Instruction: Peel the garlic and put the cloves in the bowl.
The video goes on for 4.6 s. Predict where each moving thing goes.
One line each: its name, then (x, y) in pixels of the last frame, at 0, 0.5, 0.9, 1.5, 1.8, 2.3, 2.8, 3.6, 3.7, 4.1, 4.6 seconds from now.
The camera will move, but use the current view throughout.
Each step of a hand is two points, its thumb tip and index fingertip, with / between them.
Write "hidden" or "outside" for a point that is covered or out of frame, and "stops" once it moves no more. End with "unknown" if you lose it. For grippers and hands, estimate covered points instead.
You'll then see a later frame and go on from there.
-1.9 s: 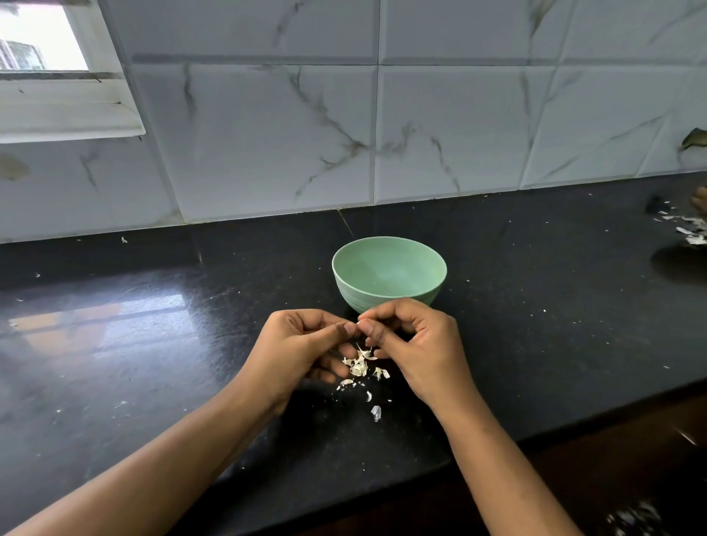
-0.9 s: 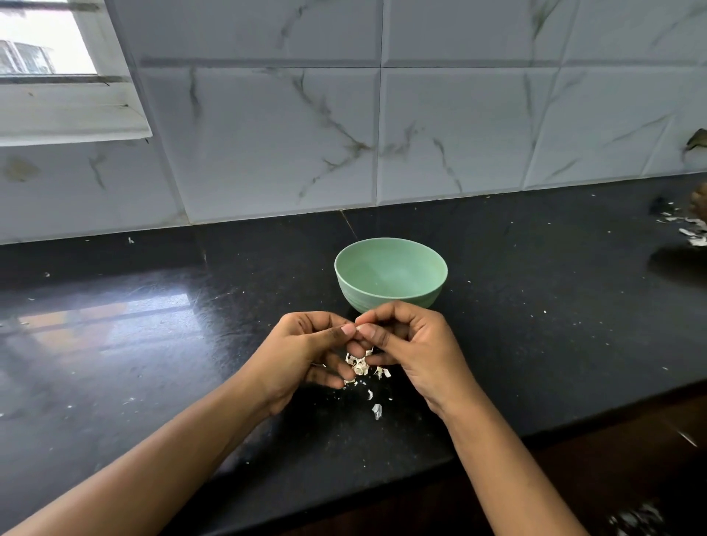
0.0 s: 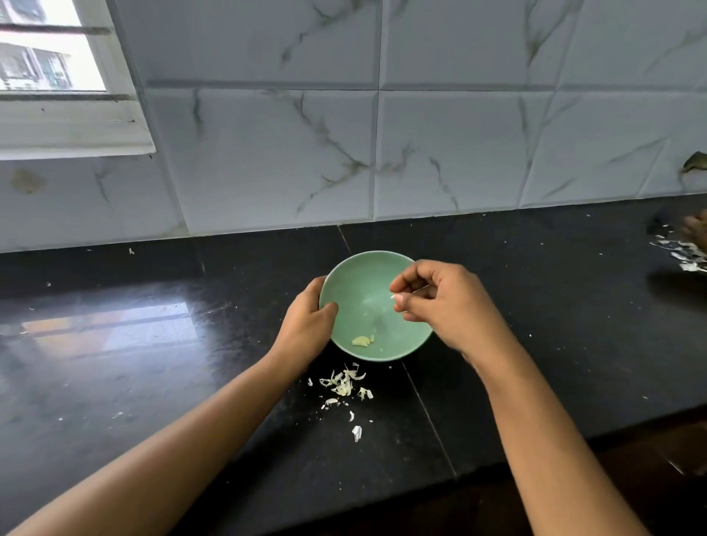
small garlic clove: hidden hidden hidden (278, 353) (279, 345) (273, 346) (317, 348) (345, 355) (358, 362) (359, 360) (359, 356)
left hand: (328, 310)/(343, 285) (334, 310)/(343, 283) (349, 292)/(344, 284) (270, 352)/(277, 344) (282, 347)/(281, 344) (269, 343)/(273, 342) (307, 347)/(308, 328) (331, 361)/(330, 349) (328, 359)/(328, 339) (325, 354)/(334, 339) (337, 366)/(341, 339)
right hand: (395, 300)/(390, 294) (412, 302)/(398, 300) (372, 312)/(364, 311) (280, 348)/(278, 337) (277, 344)/(281, 340) (270, 361)/(266, 362) (317, 341)/(312, 345) (347, 351)/(344, 354) (360, 357)/(356, 364) (371, 374)/(376, 375) (363, 350)/(359, 355)

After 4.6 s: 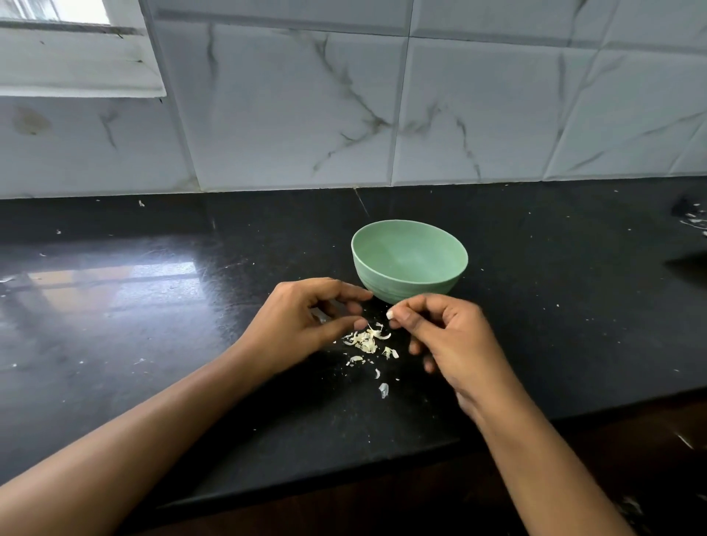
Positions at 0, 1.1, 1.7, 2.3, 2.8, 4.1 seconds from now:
small garlic clove: (390, 314) (344, 302) (355, 304) (354, 298) (347, 290) (352, 294)
left hand: (366, 323)/(372, 295) (344, 308)/(343, 306) (356, 309)/(350, 306) (353, 303)/(349, 307) (347, 295)/(343, 304) (350, 297)/(347, 310)
right hand: (395, 308)/(391, 312) (343, 300)/(346, 304) (358, 300)/(355, 313) (357, 294)/(359, 309) (358, 303)/(361, 297) (354, 296)/(353, 285)

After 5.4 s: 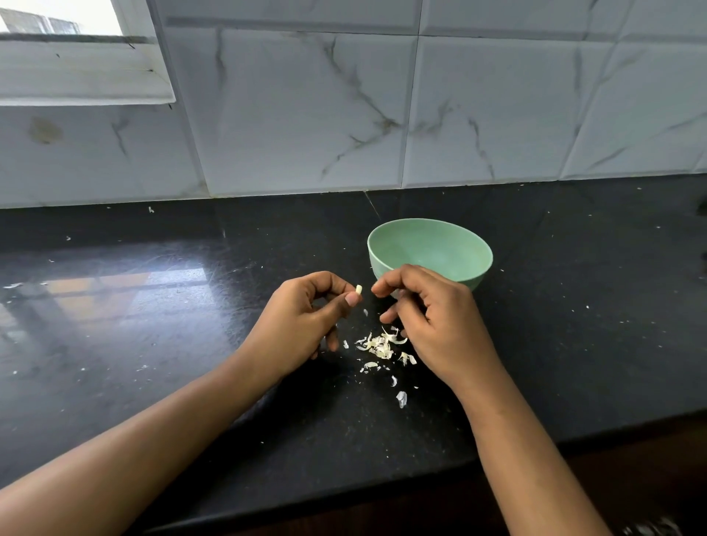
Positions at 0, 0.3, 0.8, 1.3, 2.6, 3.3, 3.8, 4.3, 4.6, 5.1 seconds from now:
small garlic clove: (359, 290) (364, 295) (366, 296) (365, 297) (366, 299) (375, 306) (373, 299) (368, 291) (365, 292) (355, 287)
left hand: (357, 293)/(355, 303) (363, 298)/(359, 309) (367, 303)/(363, 311) (371, 306)/(359, 309) (364, 300)/(372, 311) (377, 312)/(374, 316) (376, 308)/(373, 315) (370, 298)/(367, 315) (365, 296)/(362, 316) (355, 288)/(350, 306)
right hand: (402, 291)/(375, 292) (414, 281)/(374, 277) (369, 300)/(367, 285) (369, 296)/(365, 288) (374, 302)/(374, 301) (370, 299)/(373, 302) (373, 300)/(375, 300) (374, 303)/(377, 303) (373, 302)/(360, 277) (371, 295)/(354, 271)

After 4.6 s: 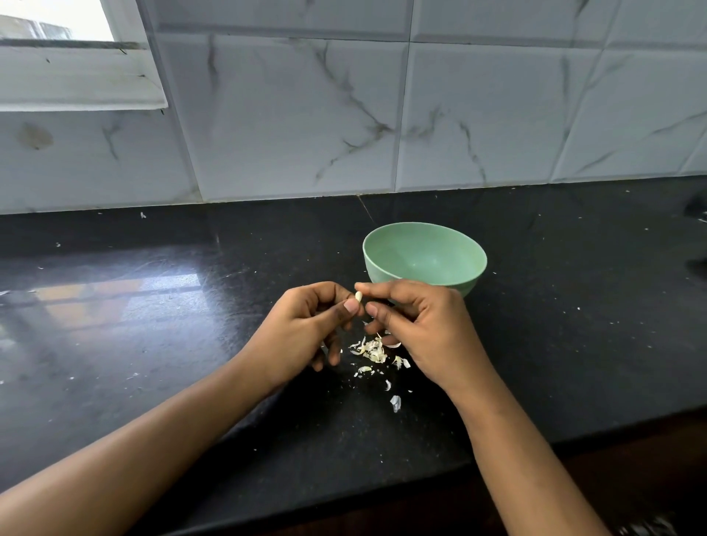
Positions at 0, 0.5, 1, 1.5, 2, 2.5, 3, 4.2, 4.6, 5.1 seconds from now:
left hand: (358, 301)/(355, 320) (348, 293)/(343, 311) (358, 302)/(356, 318) (362, 302)/(359, 315) (375, 304)/(363, 318) (370, 311)/(365, 318) (369, 307)/(365, 316) (365, 311)/(366, 313) (350, 305)/(353, 313) (361, 307)/(361, 313)
right hand: (367, 307)/(353, 282) (364, 300)/(347, 276) (369, 298)/(358, 277) (367, 298)/(364, 297) (370, 300)/(367, 294) (369, 300)/(369, 291) (365, 306)/(371, 290) (367, 303)/(371, 294) (358, 312)/(355, 293) (358, 308)/(370, 305)

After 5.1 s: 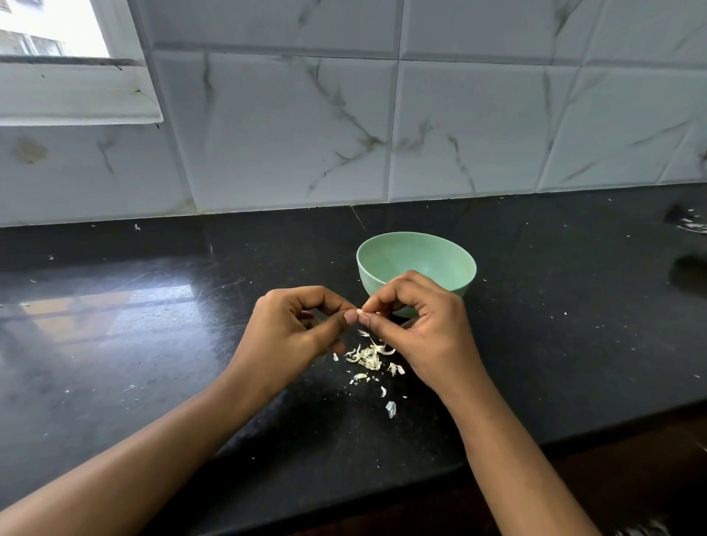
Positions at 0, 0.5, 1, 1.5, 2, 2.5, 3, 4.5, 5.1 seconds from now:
left hand: (356, 315)/(356, 321) (357, 317)/(359, 317) (356, 319)/(357, 326) (349, 316)/(354, 323) (354, 316)/(358, 320) (350, 306)/(350, 316) (349, 308)/(348, 324) (364, 338)/(367, 328) (369, 326)/(368, 318)
right hand: (353, 316)/(365, 312) (359, 315)/(361, 305) (349, 329)/(345, 309) (352, 324)/(368, 296) (352, 317)/(367, 291) (363, 310)/(369, 289) (355, 316)/(363, 291) (369, 309)/(374, 289) (363, 312)/(372, 293)

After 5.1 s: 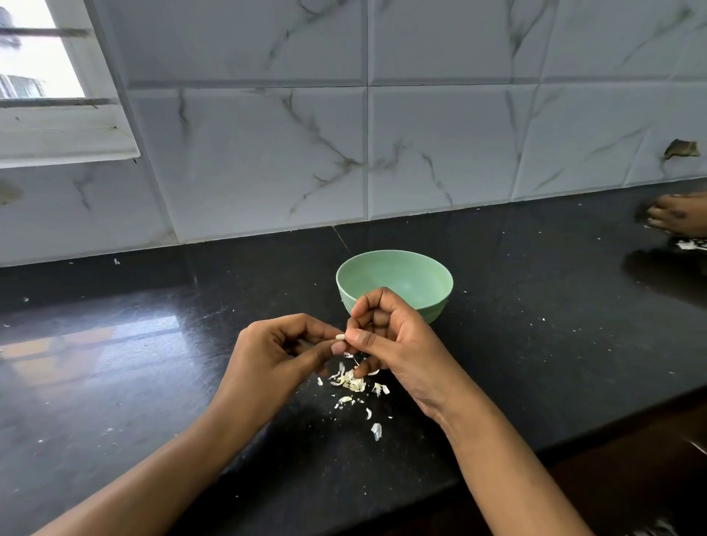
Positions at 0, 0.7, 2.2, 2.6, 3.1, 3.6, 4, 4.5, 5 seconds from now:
small garlic clove: (341, 337) (341, 333) (334, 329) (333, 335) (336, 339) (331, 334) (356, 311) (387, 283) (417, 256)
left hand: (348, 349)/(346, 340) (340, 342)/(346, 335) (332, 334)/(329, 335) (333, 323)/(331, 350) (337, 339)/(341, 343) (333, 337)/(335, 348) (335, 329)/(335, 351) (329, 327)/(329, 351) (357, 272)/(340, 262)
right hand: (342, 335)/(349, 316) (344, 333)/(354, 313) (334, 329)/(336, 324) (334, 337)/(335, 328) (342, 336)/(339, 333) (336, 335)/(329, 329) (335, 334)/(329, 334) (331, 339)/(328, 332) (417, 260)/(419, 256)

